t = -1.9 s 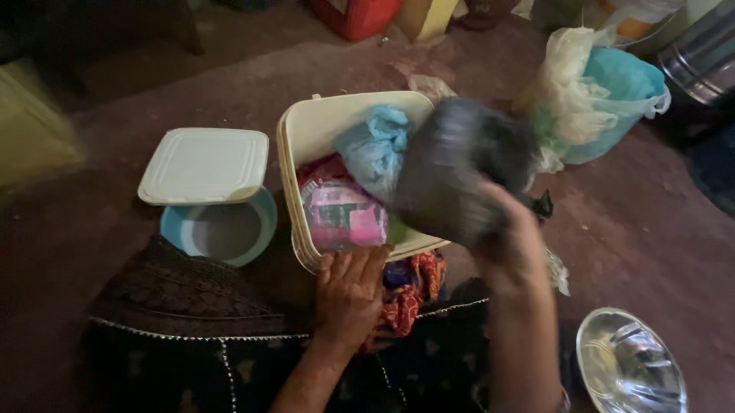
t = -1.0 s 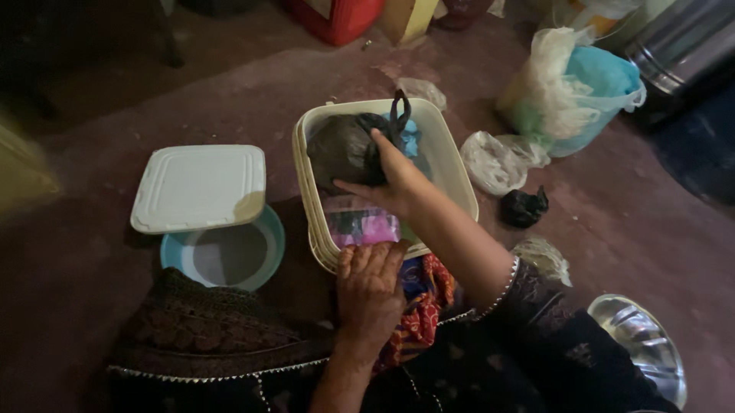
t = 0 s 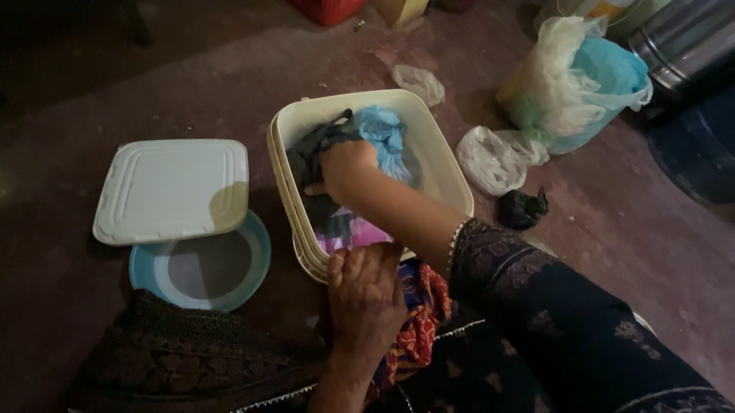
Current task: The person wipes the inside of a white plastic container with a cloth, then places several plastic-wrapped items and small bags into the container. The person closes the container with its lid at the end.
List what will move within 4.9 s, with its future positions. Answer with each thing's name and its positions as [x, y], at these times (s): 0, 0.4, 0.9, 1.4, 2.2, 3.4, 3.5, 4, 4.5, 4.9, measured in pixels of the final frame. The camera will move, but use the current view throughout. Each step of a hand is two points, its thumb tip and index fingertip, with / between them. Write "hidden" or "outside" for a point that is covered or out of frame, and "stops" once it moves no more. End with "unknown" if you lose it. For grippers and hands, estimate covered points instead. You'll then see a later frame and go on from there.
large black plastic bag: [316, 155] [332, 168] [332, 168] [332, 168] [353, 154] [349, 153] [349, 152] [352, 147] [358, 157] [352, 160]
white square plastic container: [367, 181] [367, 180] [368, 184] [384, 199] [389, 183] stops
pink plastic packet: [348, 228] [348, 228] [344, 230] [355, 245] [363, 216] [364, 212] [363, 213] [372, 212] [368, 227] [366, 228]
left hand: [399, 270]/[397, 234] [386, 269]/[394, 234] [390, 272]/[396, 242] [414, 304]/[415, 275] [345, 190]/[356, 134] [341, 171]/[354, 140] [341, 169]/[355, 138] [345, 157]/[358, 133] [343, 148]/[351, 130] [332, 166]/[337, 162]
right hand: [308, 198]/[337, 175] [341, 202]/[368, 194] [360, 245]/[374, 241] [365, 251]/[370, 231] [365, 215]/[379, 207] [358, 221]/[389, 166] [358, 218]/[390, 167] [377, 183]/[385, 176] [392, 240]/[367, 216] [391, 253]/[365, 225]

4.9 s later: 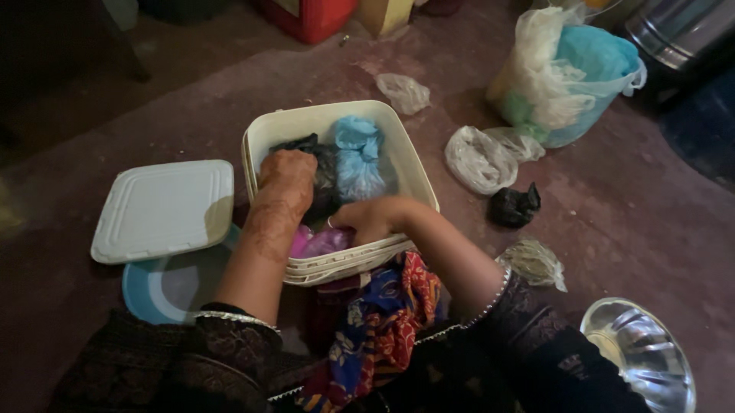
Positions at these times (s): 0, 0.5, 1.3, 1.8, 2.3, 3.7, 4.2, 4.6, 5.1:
large black plastic bag: [318, 172] [318, 187] [317, 191] [317, 189] [313, 187] [286, 192] stops
small black plastic bag: [513, 206] [513, 206] [513, 206] [513, 206] [513, 206] [511, 206] [438, 283] [404, 293] [405, 301]
left hand: [298, 180]/[304, 175] [304, 215]/[304, 204] [299, 210]/[310, 174] [299, 196]/[303, 172] [299, 203]/[300, 192] [338, 171]/[347, 147] [439, 302]/[426, 280] [399, 307]/[396, 297] [407, 318]/[403, 309]
right hand: [352, 262]/[331, 236] [324, 256]/[332, 247] [344, 231]/[353, 217] [350, 209]/[358, 203] [362, 146]/[370, 155] [517, 202]/[527, 201] [448, 287]/[443, 254] [422, 306]/[410, 277] [425, 311]/[411, 292]

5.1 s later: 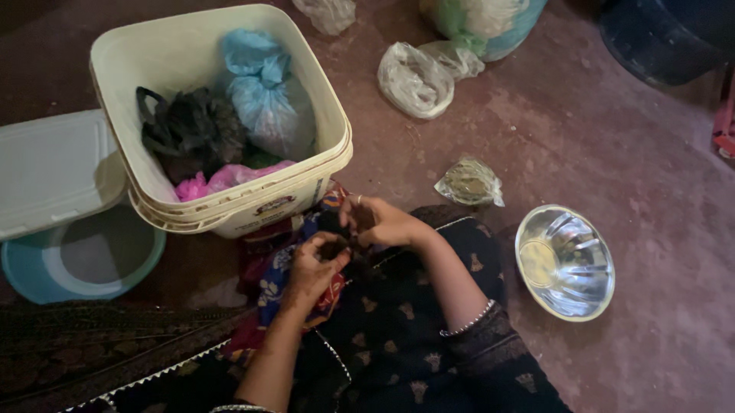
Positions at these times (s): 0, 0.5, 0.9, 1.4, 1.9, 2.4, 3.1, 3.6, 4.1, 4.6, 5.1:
small black plastic bag: [341, 236] [335, 228] [323, 223] [319, 226] [331, 230] [314, 225] [345, 211] [359, 198] [340, 214] [339, 213] [336, 226]
left hand: [347, 253]/[342, 244] [328, 241]/[324, 230] [318, 239]/[322, 225] [328, 239]/[326, 227] [310, 223]/[311, 218] [282, 215]/[287, 208] [303, 231]/[305, 213] [310, 236]/[310, 214] [352, 244]/[330, 225] [318, 222]/[308, 229] [301, 229]/[291, 228]
right hand: [360, 244]/[344, 225] [351, 235]/[342, 225] [348, 232]/[329, 224] [341, 230]/[324, 222] [347, 229]/[343, 220] [345, 238]/[348, 223] [375, 186]/[377, 183] [405, 174]/[402, 169] [350, 204]/[352, 193] [376, 190]/[364, 175] [364, 207]/[349, 203]

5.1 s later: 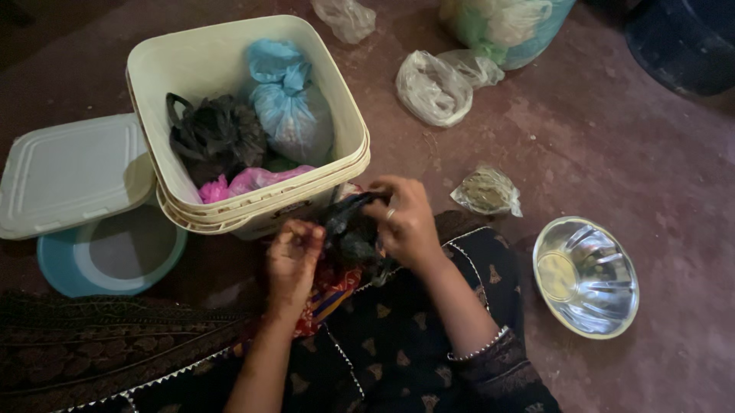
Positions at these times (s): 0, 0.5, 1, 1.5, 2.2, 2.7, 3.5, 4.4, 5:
small black plastic bag: [353, 233] [353, 214] [357, 230] [361, 227] [348, 225] [358, 223] [359, 231] [321, 231] [326, 240]
small red and green box: hidden hidden hidden hidden hidden hidden [445, 183] [351, 231] [346, 226]
left hand: [317, 235]/[308, 233] [313, 229]/[300, 224] [328, 244]/[313, 218] [341, 273]/[318, 216] [327, 241]/[316, 222] [318, 255]/[315, 226] [323, 258]/[307, 216] [314, 249]/[287, 223] [319, 255]/[300, 215]
right hand: [380, 214]/[365, 210] [398, 199]/[410, 189] [388, 229]/[400, 217] [426, 197]/[420, 204] [354, 253]/[348, 235] [347, 257]/[359, 231] [468, 190]/[432, 173] [363, 250]/[368, 207] [362, 246]/[366, 209]

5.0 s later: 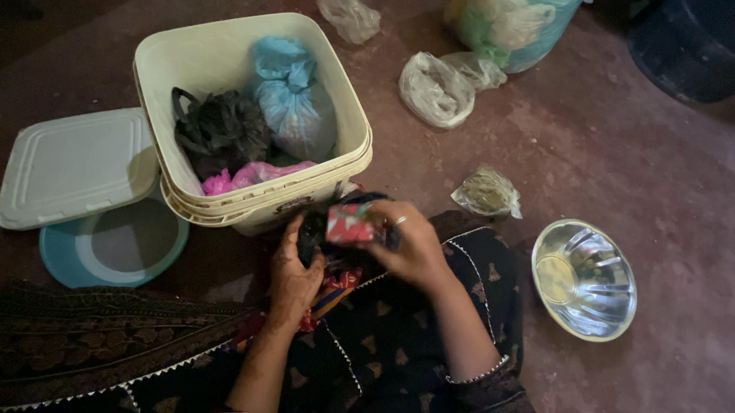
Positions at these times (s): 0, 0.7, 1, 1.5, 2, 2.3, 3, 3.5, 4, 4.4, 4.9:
small black plastic bag: [327, 237] [347, 229] [360, 221] [354, 230] [363, 280] [364, 245] [328, 255] [325, 248] [333, 237] [331, 241] [324, 247]
left hand: [321, 253]/[302, 212] [323, 246]/[307, 212] [317, 239]/[316, 222] [365, 265]/[359, 235] [365, 264]/[363, 241] [335, 268]/[345, 233] [298, 242]/[313, 234] [293, 255]/[295, 252] [306, 249]/[292, 257] [302, 244]/[284, 257] [318, 237]/[300, 247]
right hand: [364, 244]/[369, 207] [383, 225]/[382, 207] [410, 200]/[419, 181] [360, 250]/[354, 227] [373, 297]/[358, 282] [394, 216]/[394, 218] [361, 263]/[349, 247] [341, 284]/[337, 272] [338, 263]/[339, 249] [331, 281]/[347, 245] [332, 273]/[342, 251]

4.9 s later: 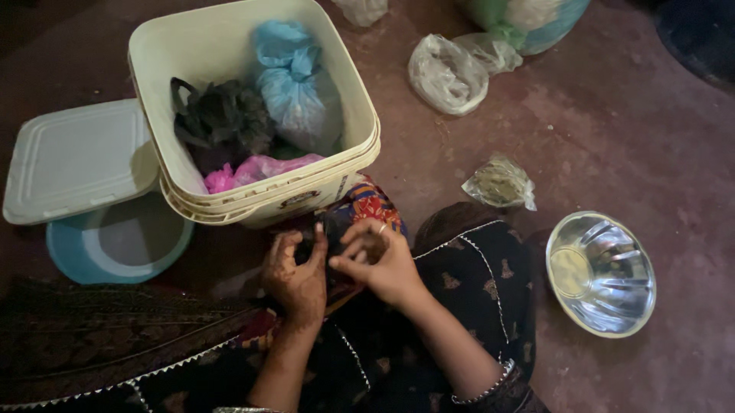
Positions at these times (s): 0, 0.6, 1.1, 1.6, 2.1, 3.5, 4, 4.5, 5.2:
small black plastic bag: [327, 237] [339, 225] [340, 230] [339, 234] [341, 238] [334, 238] [347, 253] [352, 266] [348, 264]
left hand: [321, 228]/[302, 237] [334, 235]/[329, 224] [338, 235]/[335, 229] [331, 235]/[333, 233] [337, 241]/[334, 237] [330, 239]/[314, 228] [333, 235]/[325, 222] [341, 240]/[343, 227] [343, 243]/[332, 228]
right hand: [335, 265]/[345, 242] [366, 222]/[377, 218] [352, 232]/[356, 215] [345, 234]/[344, 218] [351, 232]/[354, 222] [344, 244]/[336, 228] [347, 234]/[335, 213] [353, 243]/[350, 226] [354, 236]/[353, 222]

